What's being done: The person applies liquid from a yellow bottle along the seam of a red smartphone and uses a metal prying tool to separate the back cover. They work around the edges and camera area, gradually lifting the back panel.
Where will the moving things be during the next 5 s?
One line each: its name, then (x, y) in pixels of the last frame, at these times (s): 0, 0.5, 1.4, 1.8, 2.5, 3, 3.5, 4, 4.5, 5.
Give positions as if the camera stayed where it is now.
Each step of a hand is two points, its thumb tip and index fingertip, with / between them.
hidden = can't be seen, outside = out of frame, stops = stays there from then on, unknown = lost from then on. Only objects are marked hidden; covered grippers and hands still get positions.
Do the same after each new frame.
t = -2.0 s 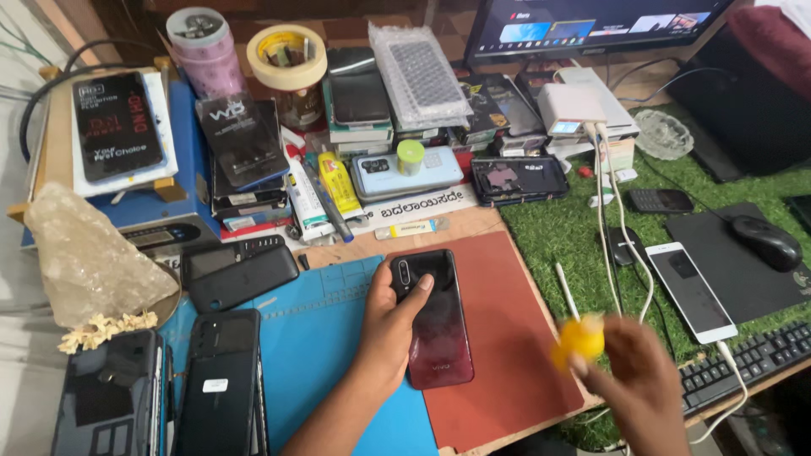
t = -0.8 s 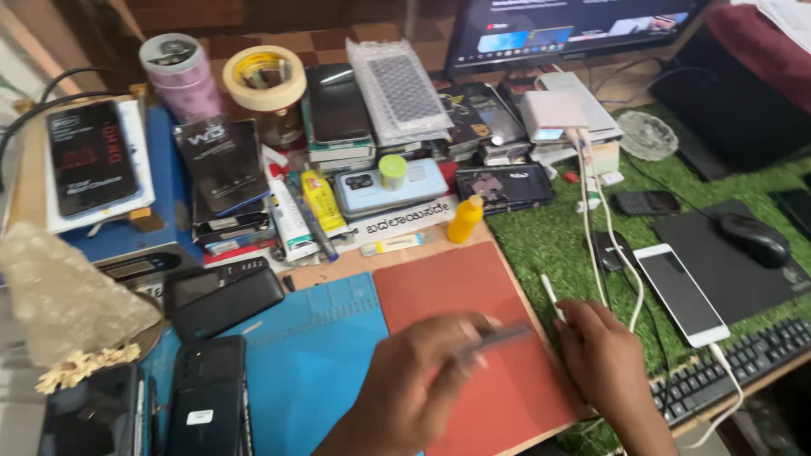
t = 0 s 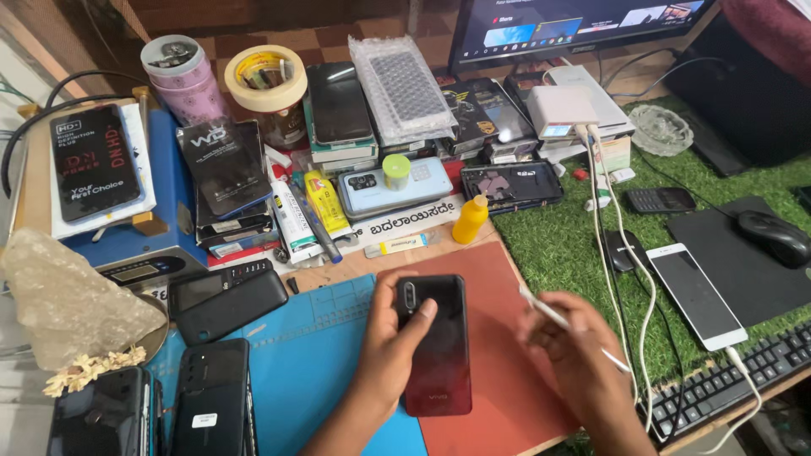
red and black smartphone: (436, 346) (447, 357) (465, 373) (465, 373) (464, 373) (463, 374) (461, 374) (465, 379) stops
metal prying tool: (574, 331) (584, 292) (633, 328) (625, 330) (622, 332) (619, 343) (607, 343) (572, 281) (560, 264) (557, 263)
left hand: (432, 301)/(420, 275) (448, 333)/(439, 298) (461, 362)/(458, 326) (462, 363)/(460, 327) (462, 362)/(458, 327) (461, 362)/(458, 326) (460, 358)/(456, 324) (466, 361)/(463, 327) stops
right hand: (566, 321)/(543, 308) (560, 300)/(544, 293) (572, 335)/(573, 328) (554, 337)/(564, 324) (551, 334)/(562, 326) (543, 334)/(556, 333) (526, 328)/(543, 327) (528, 303)/(530, 307) (529, 289)/(525, 294) (532, 286)/(523, 299)

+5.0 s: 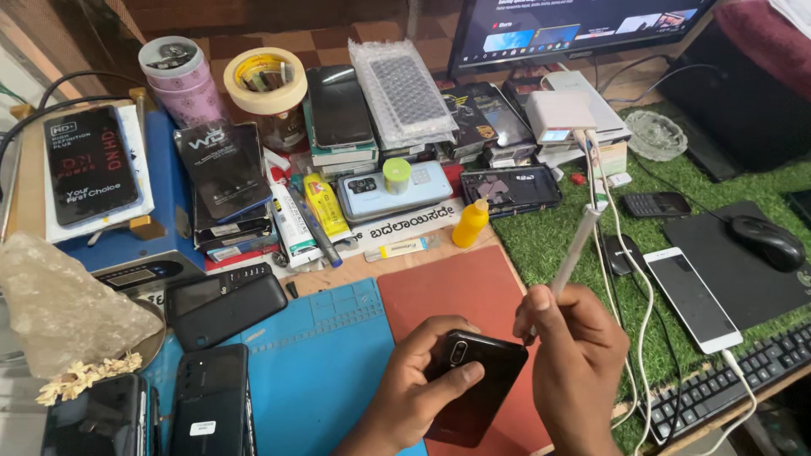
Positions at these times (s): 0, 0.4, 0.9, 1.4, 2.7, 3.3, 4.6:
red and black smartphone: (475, 386) (471, 385) (473, 387) (475, 389) (458, 381) stops
metal prying tool: (564, 272) (587, 293) (572, 275) (558, 278) (609, 333) (606, 319) (625, 356)
left hand: (476, 370)/(472, 335) (473, 365)/(470, 332) (475, 368)/(472, 333) (478, 373)/(475, 337) (450, 344)/(444, 309) (454, 349)/(445, 315) (460, 363)/(466, 332)
right hand: (539, 294)/(529, 307) (543, 309)/(546, 322) (544, 297)/(544, 307) (542, 290)/(545, 311) (577, 325)/(560, 318) (573, 329)/(558, 319) (556, 341)/(556, 338)

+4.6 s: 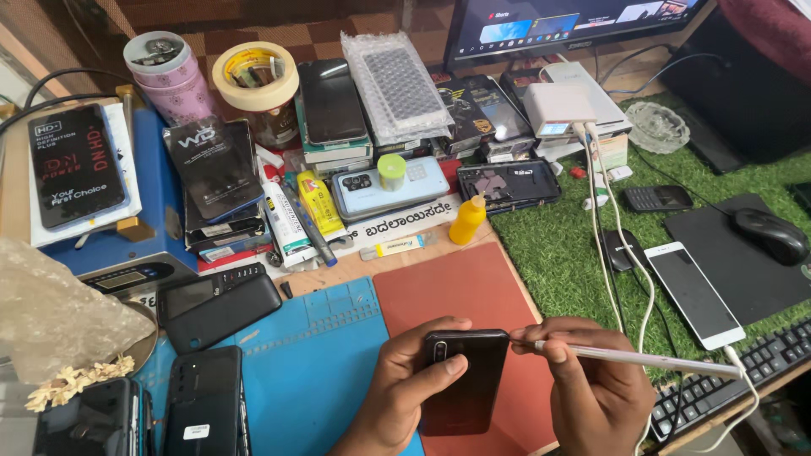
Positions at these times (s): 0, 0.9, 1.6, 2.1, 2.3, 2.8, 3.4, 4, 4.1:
metal prying tool: (627, 357) (623, 347) (604, 303) (588, 291) (585, 289) (578, 286) (608, 308) (622, 346) (622, 350)
left hand: (458, 364)/(464, 332) (462, 359)/(470, 327) (463, 358)/(471, 321) (463, 356)/(470, 314) (462, 355)/(468, 310) (458, 351)/(466, 311) (458, 351)/(465, 317) (459, 360)/(467, 322) (460, 362)/(470, 323)
right hand: (555, 342)/(556, 338) (550, 337)/(550, 334) (552, 315)/(549, 317) (550, 307)/(541, 309) (548, 306)/(541, 305) (544, 304)/(537, 308) (559, 316)/(549, 318) (546, 338)/(544, 331) (547, 340)/(547, 333)

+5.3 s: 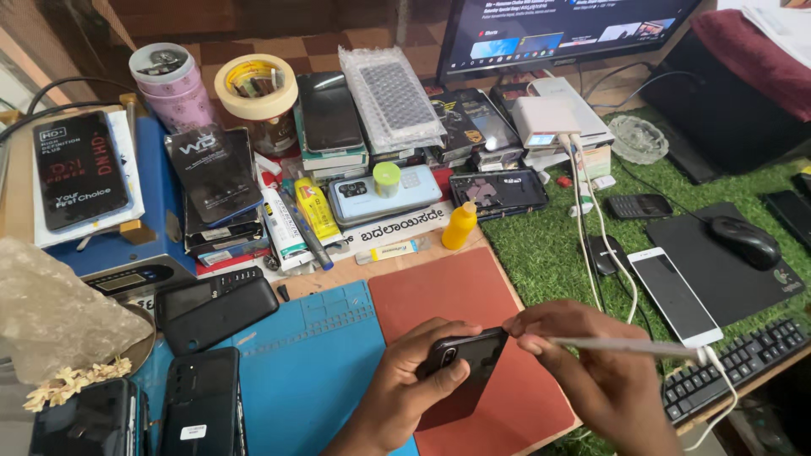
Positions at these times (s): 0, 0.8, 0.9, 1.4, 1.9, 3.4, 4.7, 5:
metal prying tool: (608, 345) (560, 276) (554, 272) (549, 266) (635, 349) (626, 383) (612, 377) (592, 323)
right hand: (532, 343)/(533, 336) (520, 320)/(516, 322) (520, 319)/(515, 321) (519, 314)/(514, 318) (551, 346)/(550, 341) (541, 359)/(543, 355) (523, 353)/(531, 346) (526, 340)/(521, 334)

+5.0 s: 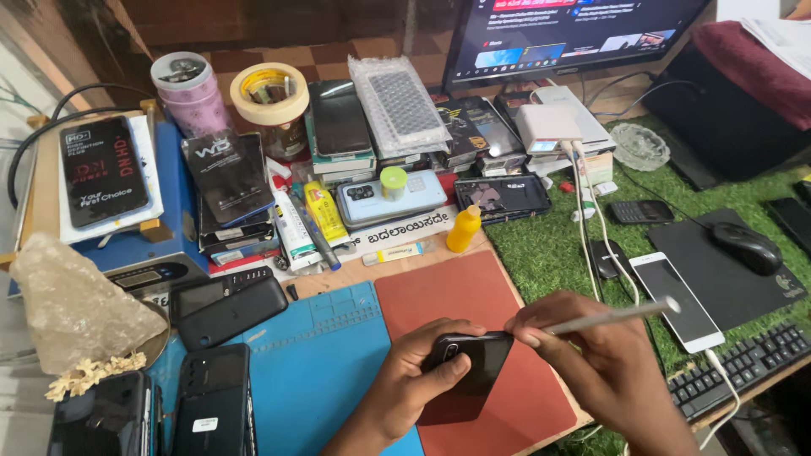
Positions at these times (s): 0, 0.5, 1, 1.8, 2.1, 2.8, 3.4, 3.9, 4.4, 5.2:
metal prying tool: (596, 320) (564, 283) (548, 280) (637, 373) (633, 373) (630, 379) (602, 405) (598, 303) (559, 266) (587, 355)
left hand: (468, 360)/(481, 342) (473, 364)/(484, 343) (475, 368)/(486, 347) (468, 359)/(479, 336) (467, 360)/(479, 336) (469, 360)/(480, 337) (474, 368)/(486, 342) (471, 360)/(483, 339) (476, 360)/(487, 340) (464, 349)/(476, 326)
right hand: (531, 337)/(525, 331) (523, 327)/(528, 331) (525, 328)/(529, 334) (559, 357)/(560, 348) (557, 354)/(558, 347) (553, 356)/(552, 351) (533, 356)/(539, 356) (537, 326)/(531, 325) (525, 312)/(519, 316) (519, 336)/(525, 325)

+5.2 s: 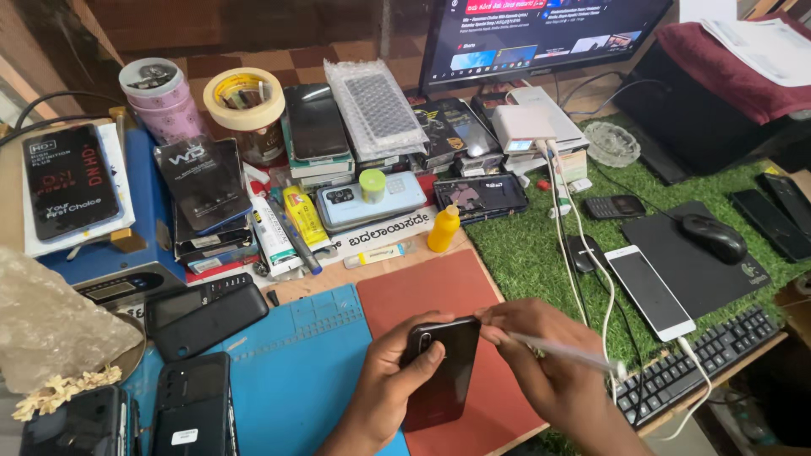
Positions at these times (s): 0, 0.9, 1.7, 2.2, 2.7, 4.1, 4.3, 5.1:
red and black smartphone: (440, 374) (449, 377) (457, 383) (451, 380) (427, 351) (441, 355) (435, 351) (432, 346)
metal prying tool: (555, 348) (533, 267) (552, 288) (591, 299) (530, 314) (507, 360) stops
left hand: (440, 347)/(452, 325) (449, 357)/(460, 336) (455, 373)/(467, 349) (449, 359)/(458, 338) (418, 329)/(402, 278) (437, 349)/(425, 283) (424, 331)/(417, 278) (411, 318)/(409, 275)
right hand: (491, 332)/(496, 322) (502, 312)/(497, 317) (518, 333)/(511, 341) (548, 319)/(537, 325) (494, 308)/(484, 298) (463, 342)/(459, 327) stops

